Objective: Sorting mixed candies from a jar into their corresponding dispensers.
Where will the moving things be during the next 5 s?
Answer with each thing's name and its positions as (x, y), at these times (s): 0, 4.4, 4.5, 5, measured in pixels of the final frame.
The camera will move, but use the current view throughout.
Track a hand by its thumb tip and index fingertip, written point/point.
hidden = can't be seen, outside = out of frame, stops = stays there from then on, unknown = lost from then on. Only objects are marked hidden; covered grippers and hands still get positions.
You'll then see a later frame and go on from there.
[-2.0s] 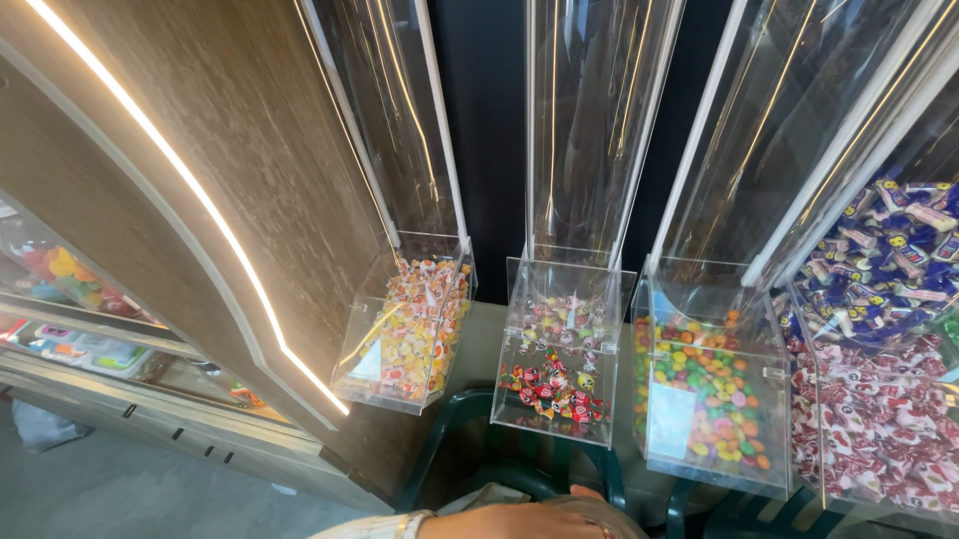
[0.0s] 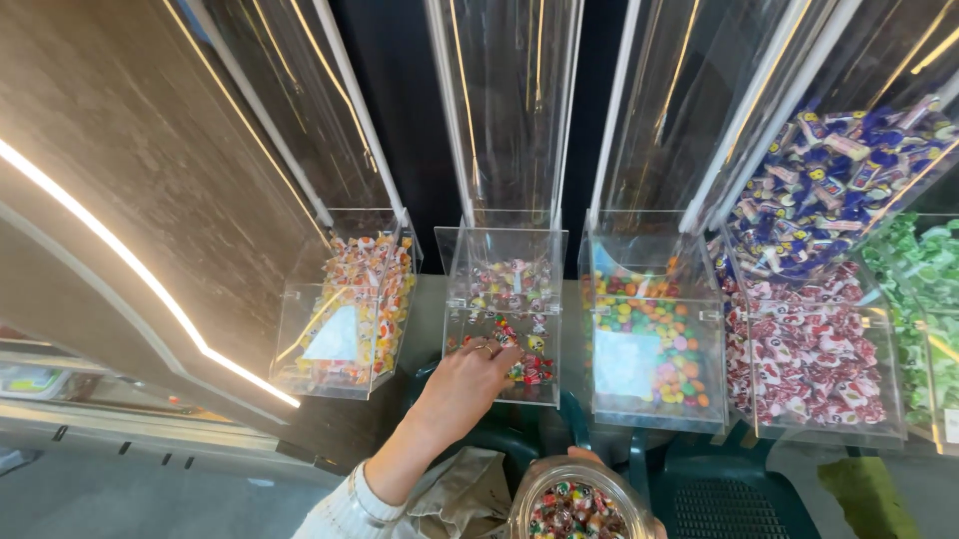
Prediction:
clear acrylic dispenser lid: (503, 353) (505, 271) stops

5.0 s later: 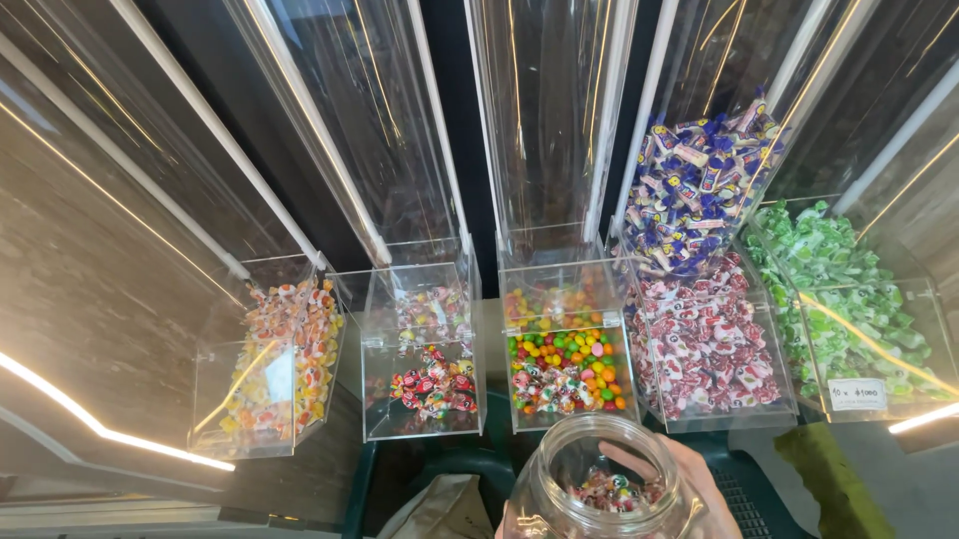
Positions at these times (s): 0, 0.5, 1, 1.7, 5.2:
clear plastic candy jar: (607, 488) (624, 456) (629, 448) (613, 401) hidden
right hand: (684, 455)/(635, 429) (729, 436)/(694, 403) (647, 534)/(721, 486) (641, 486)/(632, 370) unknown

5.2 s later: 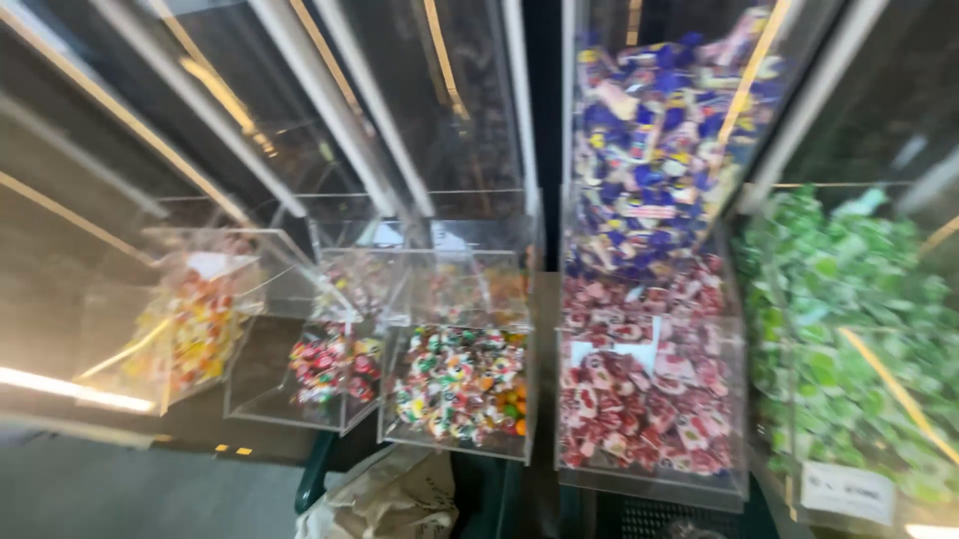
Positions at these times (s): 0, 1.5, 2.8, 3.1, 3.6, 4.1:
handful of wrapped candies: hidden (294, 361) (299, 322) (309, 329) (227, 350) (276, 352)

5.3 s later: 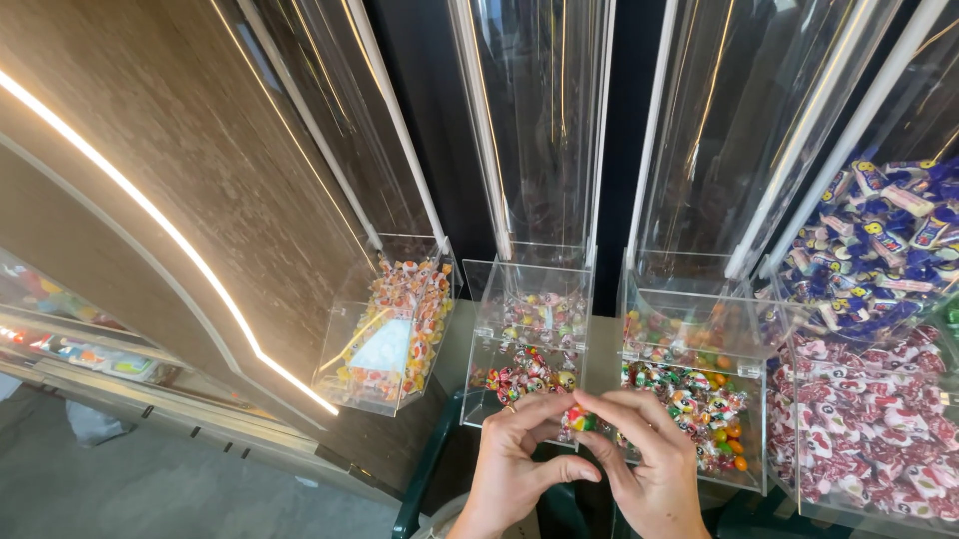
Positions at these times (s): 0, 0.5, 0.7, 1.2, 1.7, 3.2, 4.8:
red, yellow and green candy: (580, 419) (587, 441) (585, 442) (580, 432) (625, 424) (585, 496) (281, 438)
left hand: (593, 465)/(583, 400) (581, 440)/(584, 426) (573, 426)/(581, 427) (567, 406)/(573, 421) (520, 372)/(528, 373) (557, 446)/(553, 417) (289, 440)/(273, 435)
right hand: (585, 433)/(590, 386) (582, 454)/(587, 411) (585, 448)/(588, 416) (580, 437)/(593, 409) (615, 436)/(622, 405) (600, 495)/(592, 475) unknown

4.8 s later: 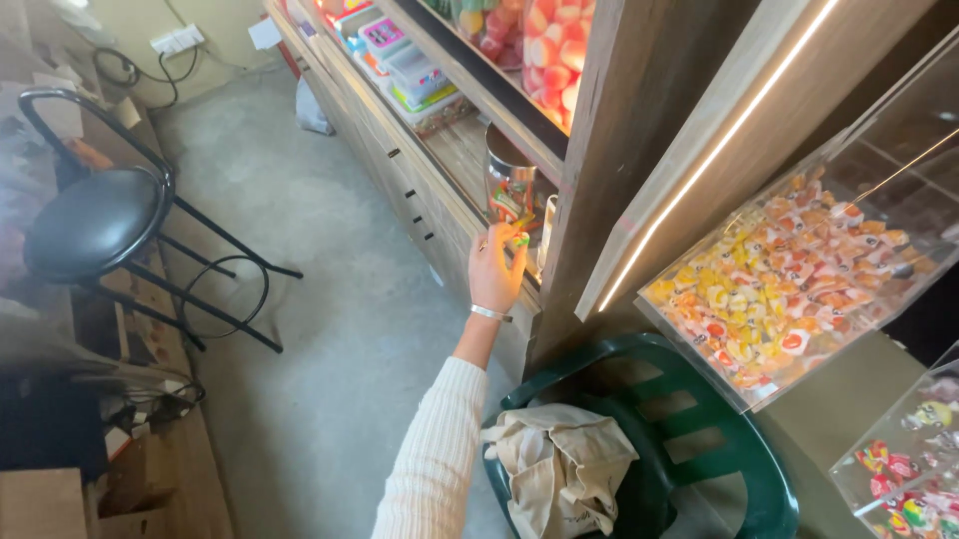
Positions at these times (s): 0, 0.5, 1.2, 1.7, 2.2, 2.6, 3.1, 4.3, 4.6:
left hand: (523, 248)/(513, 233) (484, 248)/(482, 239) outside outside outside outside outside outside outside

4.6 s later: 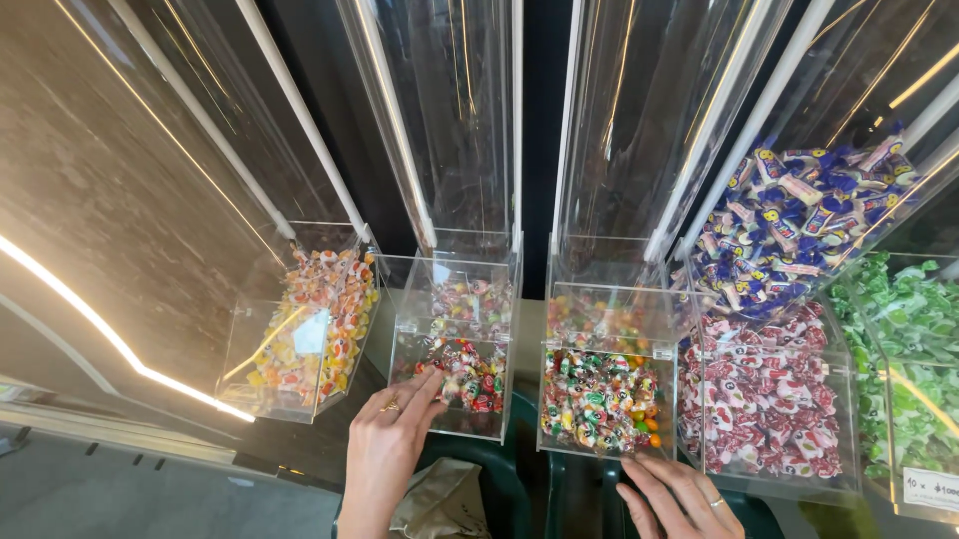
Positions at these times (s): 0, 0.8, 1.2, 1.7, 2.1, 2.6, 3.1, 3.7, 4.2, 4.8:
left hand: (437, 403)/(436, 374) (493, 451)/(496, 422) (499, 476)/(497, 440) (543, 435)/(560, 401) (566, 418)/(566, 406) (421, 394)/(423, 375) (590, 431)/(588, 424) (598, 424)/(604, 411) (463, 416)/(461, 391) (483, 473)/(475, 432)
right hand: (627, 487)/(631, 457) (561, 445)/(574, 416) (483, 464)/(467, 419) (624, 478)/(629, 458) (627, 480)/(633, 457) (626, 483)/(635, 457) (620, 494)/(627, 460) (623, 495)/(629, 459) (605, 461)/(597, 430) (582, 435)/(590, 425)

